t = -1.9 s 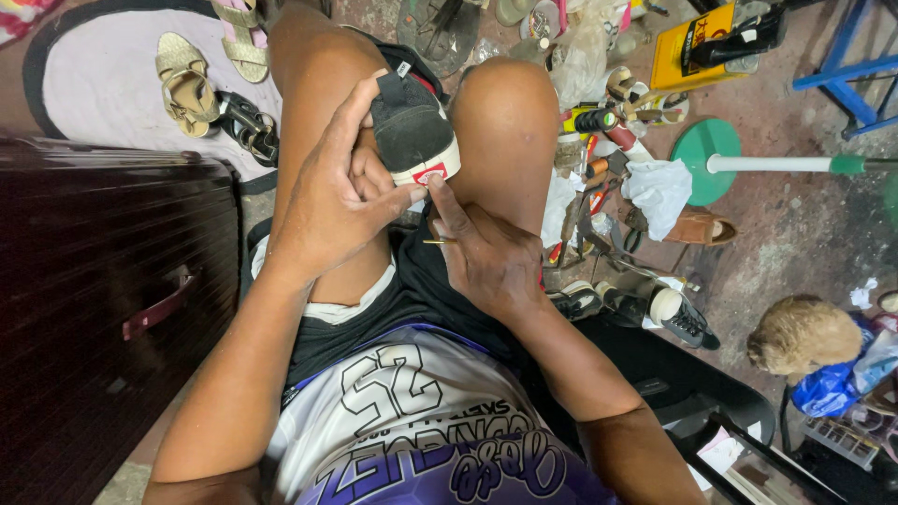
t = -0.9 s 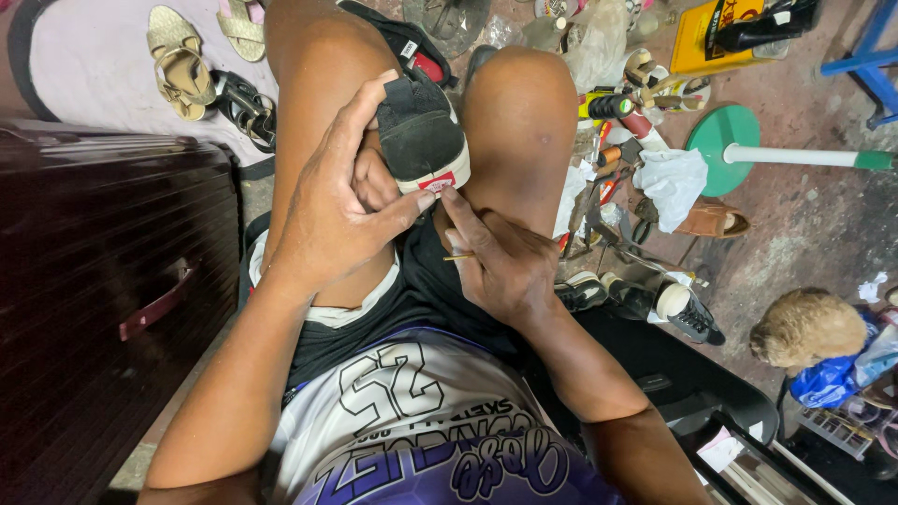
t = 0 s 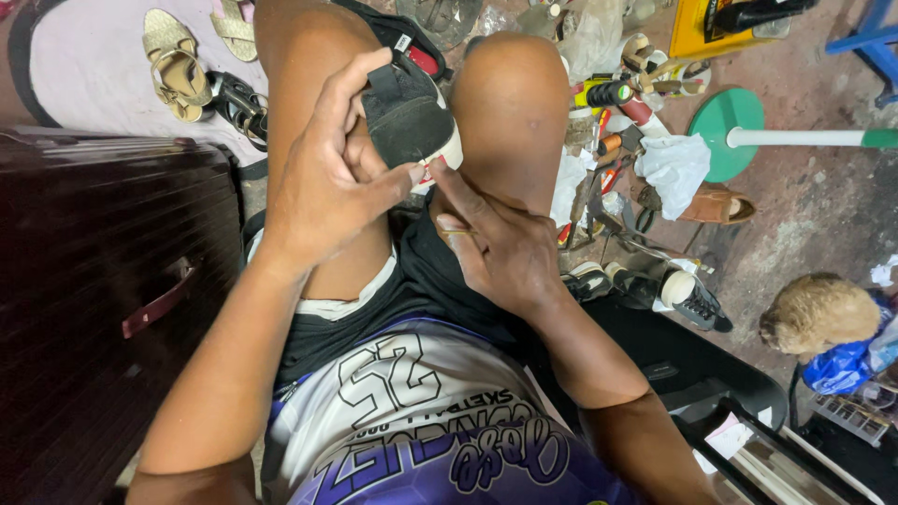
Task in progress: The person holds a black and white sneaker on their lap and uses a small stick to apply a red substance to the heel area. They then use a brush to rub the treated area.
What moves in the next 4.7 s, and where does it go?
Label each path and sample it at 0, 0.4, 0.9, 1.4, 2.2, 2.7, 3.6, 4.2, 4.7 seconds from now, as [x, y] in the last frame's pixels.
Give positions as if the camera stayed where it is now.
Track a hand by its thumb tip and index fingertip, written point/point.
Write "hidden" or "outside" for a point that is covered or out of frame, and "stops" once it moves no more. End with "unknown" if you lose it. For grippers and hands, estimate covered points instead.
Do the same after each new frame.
black and white sneaker: [410, 123] [438, 120] [495, 85] [510, 51] [466, 42] [474, 37] [523, 40] [505, 61] [467, 93]
thin wooden stick: [455, 230] [486, 189] [521, 144] [552, 105] [522, 100] [526, 114] [570, 127] [569, 130] [546, 181]
small red and white heel label: [427, 174] [460, 177] [502, 124] [518, 81] [493, 84] [501, 104] [529, 122] [517, 125] [479, 156]
left hand: [414, 180]/[381, 61] [457, 182]/[436, 54] [515, 147]/[522, 4] [546, 99]/outside [539, 87]/outside [541, 113]/[586, 15] [531, 128]/outside [489, 135]/outside [467, 160]/[509, 19]
right hand: [446, 220]/[441, 165] [464, 175]/[469, 160] [519, 135]/[530, 114] [528, 98]/[521, 91] [502, 95]/[494, 101] [510, 110]/[499, 123] [541, 122]/[538, 116] [544, 144]/[528, 149] [489, 165]/[498, 153]

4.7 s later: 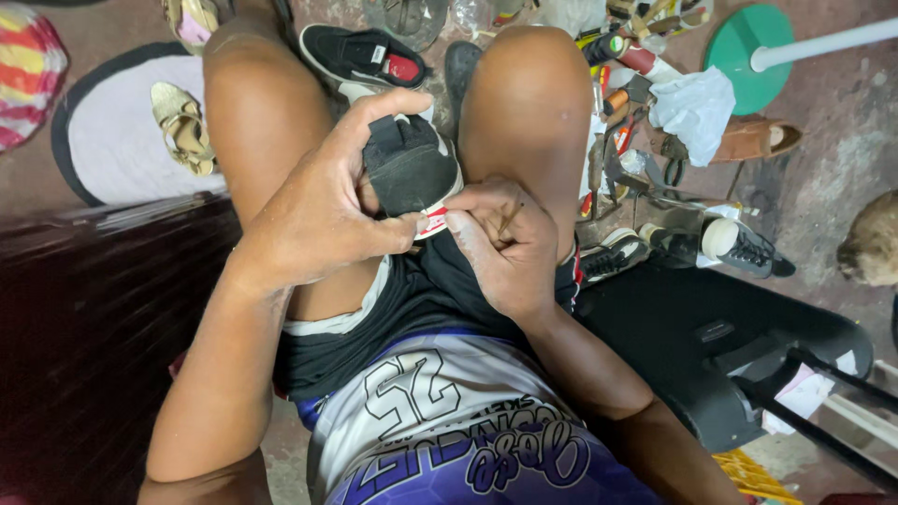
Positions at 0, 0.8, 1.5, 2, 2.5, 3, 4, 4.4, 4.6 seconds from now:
black and white sneaker: [410, 168] [379, 167] [381, 157] [383, 154] [381, 152] [381, 154] [371, 163] stops
thin wooden stick: [508, 222] [476, 216] [514, 209] [486, 220] [485, 221] [486, 224] [460, 243] [465, 227] [468, 222]
small red and white heel label: [434, 220] [411, 222] [409, 208] [412, 210] [410, 209] stops
left hand: [417, 235]/[426, 102] [388, 242]/[368, 90] [394, 220]/[364, 96] [401, 217]/[363, 97] [404, 220]/[358, 101] [406, 216]/[357, 99] [397, 215]/[359, 99] [396, 214]/[355, 107] [389, 218]/[354, 111]
right hand: [453, 217]/[456, 208] [427, 213]/[436, 203] [551, 193]/[489, 207] [444, 213]/[443, 206] [441, 212]/[441, 206] [443, 216]/[441, 209] [422, 240]/[428, 231] [427, 222]/[430, 217] [431, 217]/[434, 213]

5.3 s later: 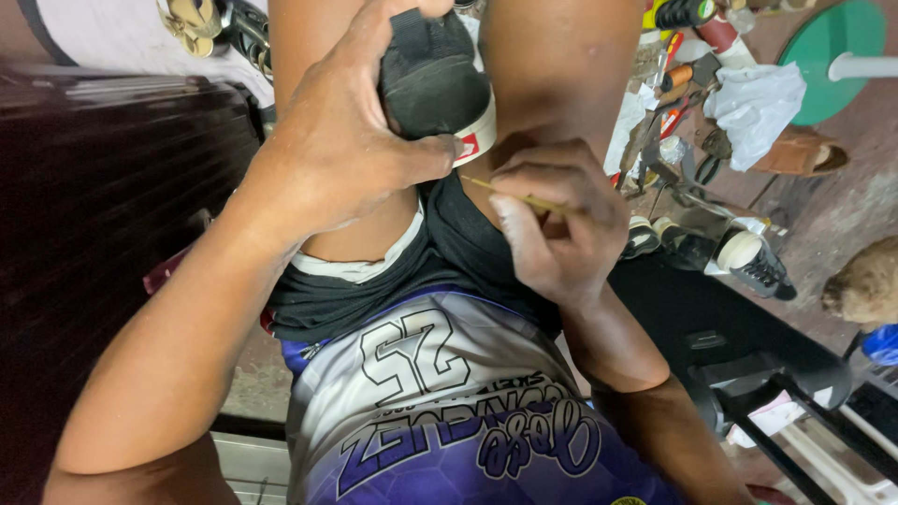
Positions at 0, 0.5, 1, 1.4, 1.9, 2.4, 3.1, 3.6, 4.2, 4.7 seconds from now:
black and white sneaker: [435, 87] [441, 91] [436, 97] [431, 102] [425, 107] [420, 105] [430, 102] [433, 100] stops
thin wooden stick: [519, 196] [519, 217] [542, 217] [538, 229] [534, 215] [500, 192] [452, 158] [490, 131] [477, 146] [520, 143]
small red and white heel label: [467, 146] [473, 148] [462, 152] [447, 163] [450, 160] [456, 157] [459, 155] [461, 154] [458, 158] [456, 162]
left hand: [449, 150]/[442, 13] [463, 149]/outside [445, 168]/[408, 11] [435, 216]/[431, 207] [452, 172]/[483, 169] [461, 171]/[481, 165] [473, 169]/[487, 162] [471, 168]/[487, 176] [467, 167]/[488, 171] [463, 167]/[486, 166]
right hand: [499, 189]/[509, 182] [481, 185]/[485, 181] [508, 195]/[505, 174] [499, 196]/[500, 182] [506, 207]/[504, 182] [463, 179]/[452, 172] [426, 168]/[435, 161] [453, 143]/[454, 147] [452, 153]/[453, 160] [481, 143]/[474, 144]

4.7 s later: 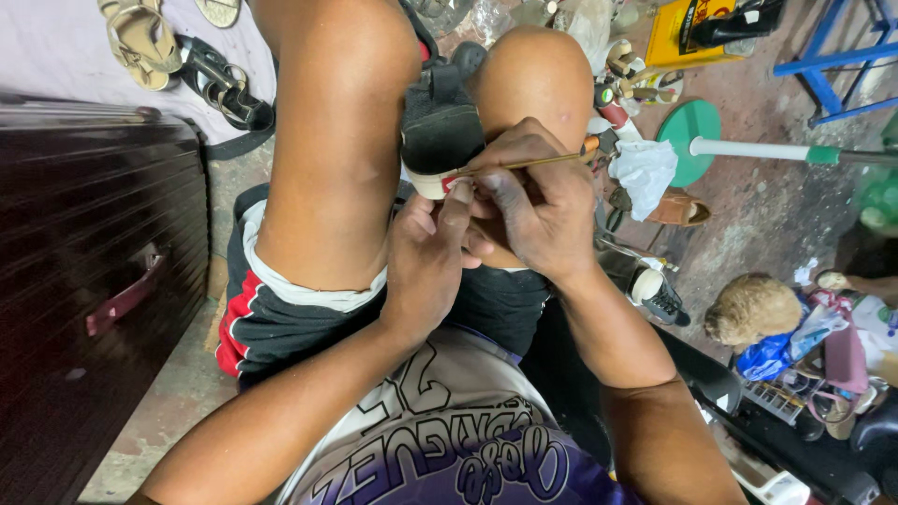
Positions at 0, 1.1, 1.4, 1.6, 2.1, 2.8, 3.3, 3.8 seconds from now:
black and white sneaker: [442, 129] [442, 126] [441, 125] [458, 123] [462, 117] [445, 92] [410, 54] [427, 92]
thin wooden stick: [525, 164] [495, 190] [558, 162] [556, 155] [577, 151] [766, 196] hidden hidden
small red and white heel label: [455, 182] [462, 179] [517, 150] [515, 146] [539, 142] [753, 160] [638, 75] [492, 44]
left hand: [465, 186]/[479, 187] [452, 192]/[474, 197] [402, 179]/[391, 179] [428, 119]/[411, 86] [464, 91]/[452, 90] [442, 62]/[432, 76] [428, 70]/[405, 69] [437, 118]/[416, 101]
right hand: [489, 164]/[484, 165] [481, 182]/[485, 166] [514, 164]/[529, 156] [514, 161]/[529, 155] [537, 156]/[548, 152] [730, 179]/[731, 186] [619, 102]/[620, 108] [478, 64]/[480, 72]

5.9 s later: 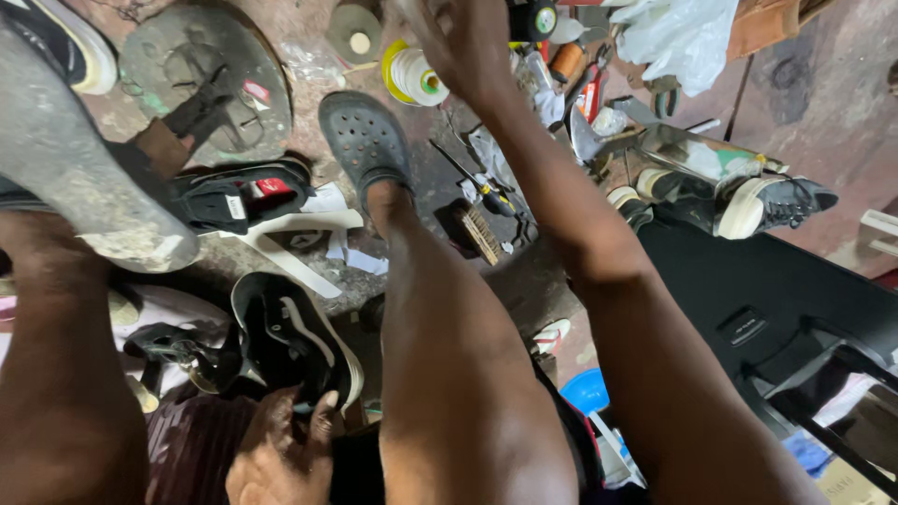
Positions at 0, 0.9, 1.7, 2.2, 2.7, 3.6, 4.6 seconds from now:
black and white sneaker: [292, 344] [227, 338] [257, 361] [215, 383] [273, 381] [280, 364] [265, 413]
left hand: [329, 397]/[294, 392] [271, 412]/[223, 388] [225, 389]/[235, 388] [211, 425]/[221, 431] [275, 442]/[264, 438] [282, 412]/[262, 406] [240, 439]/[243, 446]
right hand: [404, 1]/outside [486, 286]/[490, 287] [467, 256]/[467, 256] [442, 230]/[449, 219] [462, 231]/[472, 215] [434, 85]/[458, 75] [446, 127]/[449, 125]

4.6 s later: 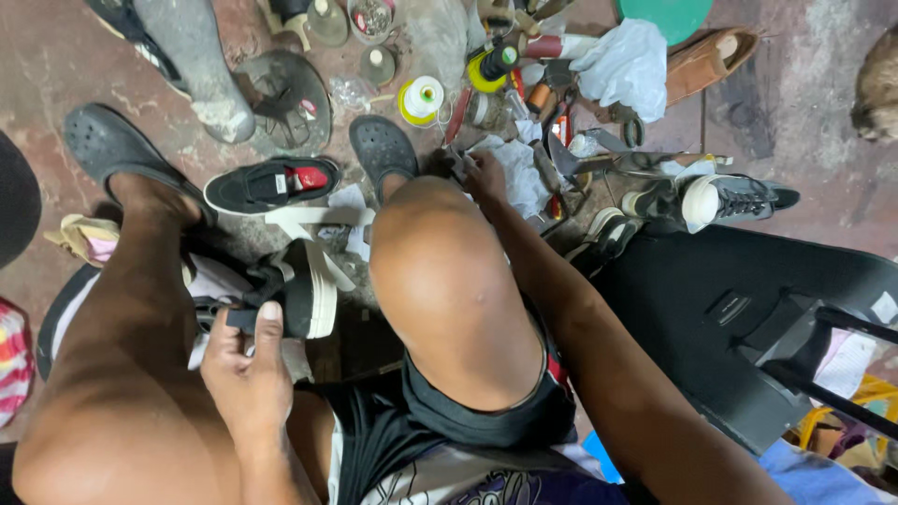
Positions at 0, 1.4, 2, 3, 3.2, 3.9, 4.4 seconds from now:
black and white sneaker: [292, 292] [347, 272] [269, 433] [284, 405] [302, 392] [317, 362] [309, 396]
curled reddish sandpaper piece: [457, 115] hidden [568, 328] [507, 283] [519, 285] [507, 316] [444, 371]
left hand: [270, 304]/[270, 317] [331, 272]/[335, 259] [212, 443]/[241, 394] [239, 412]/[257, 369] [265, 408]/[278, 370] [334, 390]/[340, 361] [302, 405]/[323, 378]
right hand: [459, 149]/[462, 151] [519, 175]/[510, 162] [615, 272]/[581, 279] [513, 278]/[511, 234] [519, 269]/[526, 203] [499, 297]/[511, 259] [457, 348]/[456, 305]

